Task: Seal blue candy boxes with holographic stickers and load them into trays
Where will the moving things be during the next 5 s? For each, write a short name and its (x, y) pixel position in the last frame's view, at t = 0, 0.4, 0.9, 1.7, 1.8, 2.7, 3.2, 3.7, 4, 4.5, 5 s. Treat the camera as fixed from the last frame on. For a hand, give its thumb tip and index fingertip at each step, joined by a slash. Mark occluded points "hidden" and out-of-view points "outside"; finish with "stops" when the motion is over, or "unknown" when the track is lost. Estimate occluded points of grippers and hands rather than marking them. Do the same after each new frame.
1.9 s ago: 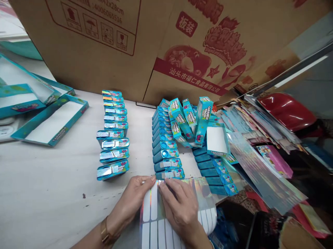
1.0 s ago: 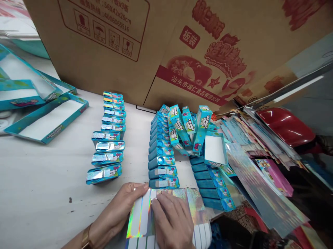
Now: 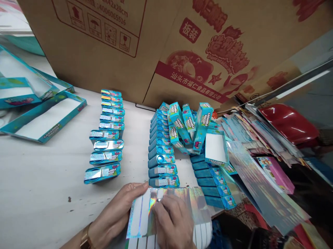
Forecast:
holographic sticker sheet: (166, 227) (167, 231) (162, 236) (166, 238) (166, 238) (155, 219) stops
holographic sticker strip: (154, 198) (164, 229) (168, 160) (159, 176) (157, 177) hidden hidden hidden hidden (171, 145) (162, 147)
holographic sticker strip: hidden hidden hidden hidden hidden (153, 155) (158, 155) (162, 158) (161, 158) (164, 160) (164, 160)
left hand: (152, 185)/(151, 191) (148, 180)/(150, 194) (150, 184)/(155, 197) (151, 186)/(156, 200) (151, 187)/(155, 198) (141, 173)/(141, 163) (152, 154)/(153, 161) (157, 156)/(154, 167) (156, 157)/(154, 166) (145, 148)/(146, 144) (155, 145)/(153, 154)
right hand: (161, 208)/(155, 205) (181, 230)/(174, 225) (156, 195)/(152, 187) (157, 199)/(152, 194) (159, 201)/(152, 196) (175, 155)/(172, 159) (166, 151)/(172, 145) (171, 155)/(173, 146) (170, 155)/(168, 145) (176, 147)/(177, 148) (168, 144)/(168, 150)

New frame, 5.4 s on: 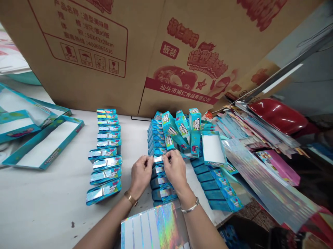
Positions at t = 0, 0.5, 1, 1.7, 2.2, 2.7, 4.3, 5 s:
holographic sticker sheet: (155, 230) (155, 230) outside outside outside (166, 245) (159, 201) (159, 201)
holographic sticker strip: (158, 159) (163, 165) (163, 165) (163, 165) (163, 165) (163, 165) hidden hidden
holographic sticker strip: hidden hidden (152, 225) (162, 216) (165, 214) (171, 226) (157, 150) (160, 152)
left hand: (153, 157)/(153, 165) (143, 172)/(150, 179) (154, 227)/(158, 227) (158, 219)/(150, 229) (160, 219)/(164, 229) (158, 204)/(155, 213) (151, 149)/(152, 158) (152, 153)/(152, 161)
right hand: (166, 154)/(166, 159) (172, 157)/(169, 153) (164, 217)/(154, 208) (175, 233)/(163, 221) (179, 229)/(164, 221) outside (163, 147)/(164, 152) (167, 143)/(168, 145)

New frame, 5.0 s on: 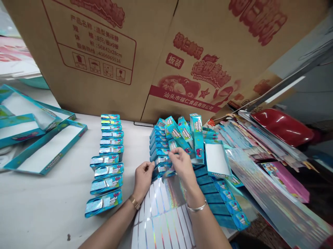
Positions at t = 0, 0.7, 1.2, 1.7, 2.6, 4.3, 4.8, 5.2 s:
holographic sticker sheet: (162, 216) (162, 216) (162, 216) (162, 216) (162, 216) outside (198, 214) (178, 210)
blue candy box: (176, 134) (176, 134) (176, 134) (176, 134) (186, 153) (194, 151) stops
holographic sticker strip: (172, 147) (161, 158) (160, 151) (159, 152) hidden hidden hidden hidden
holographic sticker strip: hidden hidden hidden hidden hidden (175, 236) (174, 215) outside
left hand: (154, 161)/(154, 169) (155, 155)/(155, 164) (154, 149)/(154, 156) (153, 151)/(153, 158) (162, 174)/(159, 164) (179, 236)/outside unknown
right hand: (170, 152)/(171, 153) (166, 149)/(168, 145) (167, 147)/(166, 143) (166, 150)/(164, 147) (199, 146)/(199, 141) (191, 248)/(179, 239) (180, 220)/(181, 225) outside

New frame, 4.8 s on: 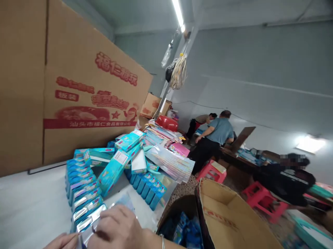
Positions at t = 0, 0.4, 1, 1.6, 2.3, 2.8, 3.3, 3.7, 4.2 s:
holographic sticker sheet: (114, 218) (97, 231) outside stops
holographic sticker strip: (83, 240) (86, 246) (56, 184) (69, 180) (72, 183) hidden hidden hidden hidden
holographic sticker strip: hidden hidden hidden hidden hidden hidden (82, 158) (69, 176) (67, 175)
right hand: (92, 239)/(92, 241) (101, 229)/(103, 229) (64, 174)/(71, 178) (74, 173)/(79, 177) (83, 175)/(84, 179) (86, 178)/(84, 174) (82, 158)/(84, 161) (70, 160)/(75, 164) (76, 167)/(75, 164)

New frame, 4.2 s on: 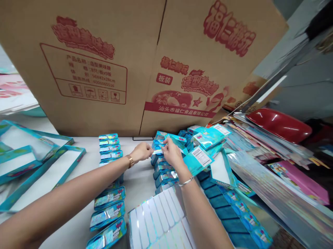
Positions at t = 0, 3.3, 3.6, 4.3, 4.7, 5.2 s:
holographic sticker sheet: (160, 225) outside outside outside outside outside
right hand: (163, 148)/(163, 144) outside outside unknown

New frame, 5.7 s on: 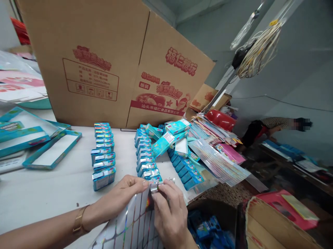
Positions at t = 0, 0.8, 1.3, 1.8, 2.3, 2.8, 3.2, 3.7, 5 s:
holographic sticker sheet: (135, 225) (135, 220) (134, 220) (144, 201) (145, 183) stops
holographic sticker strip: (154, 188) (149, 174) (148, 174) (155, 168) (134, 120) (136, 126) (137, 128) (137, 128) (139, 124)
left hand: (152, 183)/(147, 202) (147, 173)/(148, 191) (148, 174)/(148, 191) (141, 154)/(136, 165) (134, 133)/(135, 138) (137, 128)/(134, 132) (137, 131)/(134, 133) (135, 131)/(133, 132) (137, 125)/(136, 127)
right hand: (159, 197)/(153, 194) (156, 188)/(152, 177) (157, 184)/(152, 174) (166, 169)/(159, 169) (139, 117)/(141, 120) (140, 124)/(142, 125) (141, 126)/(140, 125) (142, 123)/(143, 121) (143, 123)/(150, 115)

